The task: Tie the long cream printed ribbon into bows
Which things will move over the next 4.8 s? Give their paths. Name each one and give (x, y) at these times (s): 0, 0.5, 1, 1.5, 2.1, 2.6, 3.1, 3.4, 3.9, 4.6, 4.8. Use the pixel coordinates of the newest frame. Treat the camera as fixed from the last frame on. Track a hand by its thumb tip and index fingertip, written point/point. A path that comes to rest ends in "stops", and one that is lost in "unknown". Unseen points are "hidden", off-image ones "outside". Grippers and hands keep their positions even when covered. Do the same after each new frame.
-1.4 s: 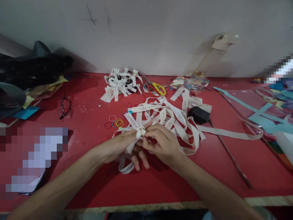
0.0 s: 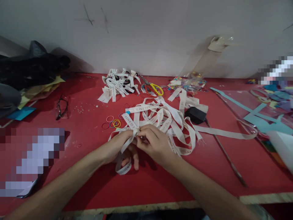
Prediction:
long cream printed ribbon: (135, 132) (137, 130) (140, 131) (143, 127) (143, 128) (140, 126) (139, 127) (141, 126) (140, 126) stops
left hand: (137, 134)/(143, 150) (134, 128)/(149, 135) (139, 129)/(151, 145) (142, 132)/(146, 137) (141, 136)/(142, 136) (137, 132)/(138, 132) (137, 130)/(139, 131) (139, 131)/(143, 131) (137, 129)/(139, 130) (137, 128)/(139, 127) (138, 128)/(140, 127)
right hand: (141, 136)/(139, 139) (144, 135)/(141, 137) (143, 134)/(144, 134) (148, 128)/(149, 128) (145, 132)/(147, 132) (142, 132)/(142, 129) (138, 138)/(142, 134) (140, 136)/(143, 136) (141, 136)/(141, 140) (141, 132)/(138, 127) (144, 131)/(139, 129)

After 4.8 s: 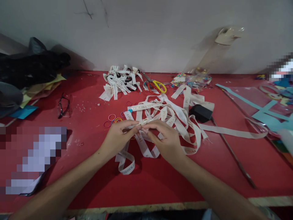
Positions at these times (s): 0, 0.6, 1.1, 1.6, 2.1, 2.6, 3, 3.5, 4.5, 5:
long cream printed ribbon: (141, 125) (142, 125) (142, 125) (141, 126) (142, 126) (141, 128) (141, 128) (141, 129) stops
left hand: (141, 127)/(144, 125) (142, 128)/(145, 128) (142, 128)/(143, 131) (141, 128)/(142, 131) (142, 129)/(143, 132) (139, 130)/(142, 133) (140, 132)/(142, 135) stops
right hand: (148, 130)/(142, 128) (148, 132)/(143, 131) (148, 131)/(143, 131) (146, 132)/(142, 132) (147, 132)/(143, 131) (146, 132)/(142, 132) (146, 133)/(142, 132) stops

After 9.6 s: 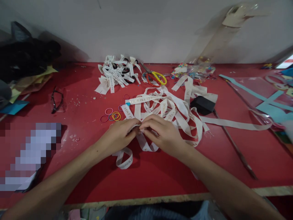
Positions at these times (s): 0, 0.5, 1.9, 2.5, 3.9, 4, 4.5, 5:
long cream printed ribbon: (139, 125) (139, 126) (140, 128) (140, 129) (139, 130) stops
left hand: (136, 129)/(138, 130) (137, 129)/(139, 130) (137, 130)/(138, 132) (137, 130)/(137, 133) (137, 133)/(136, 135) stops

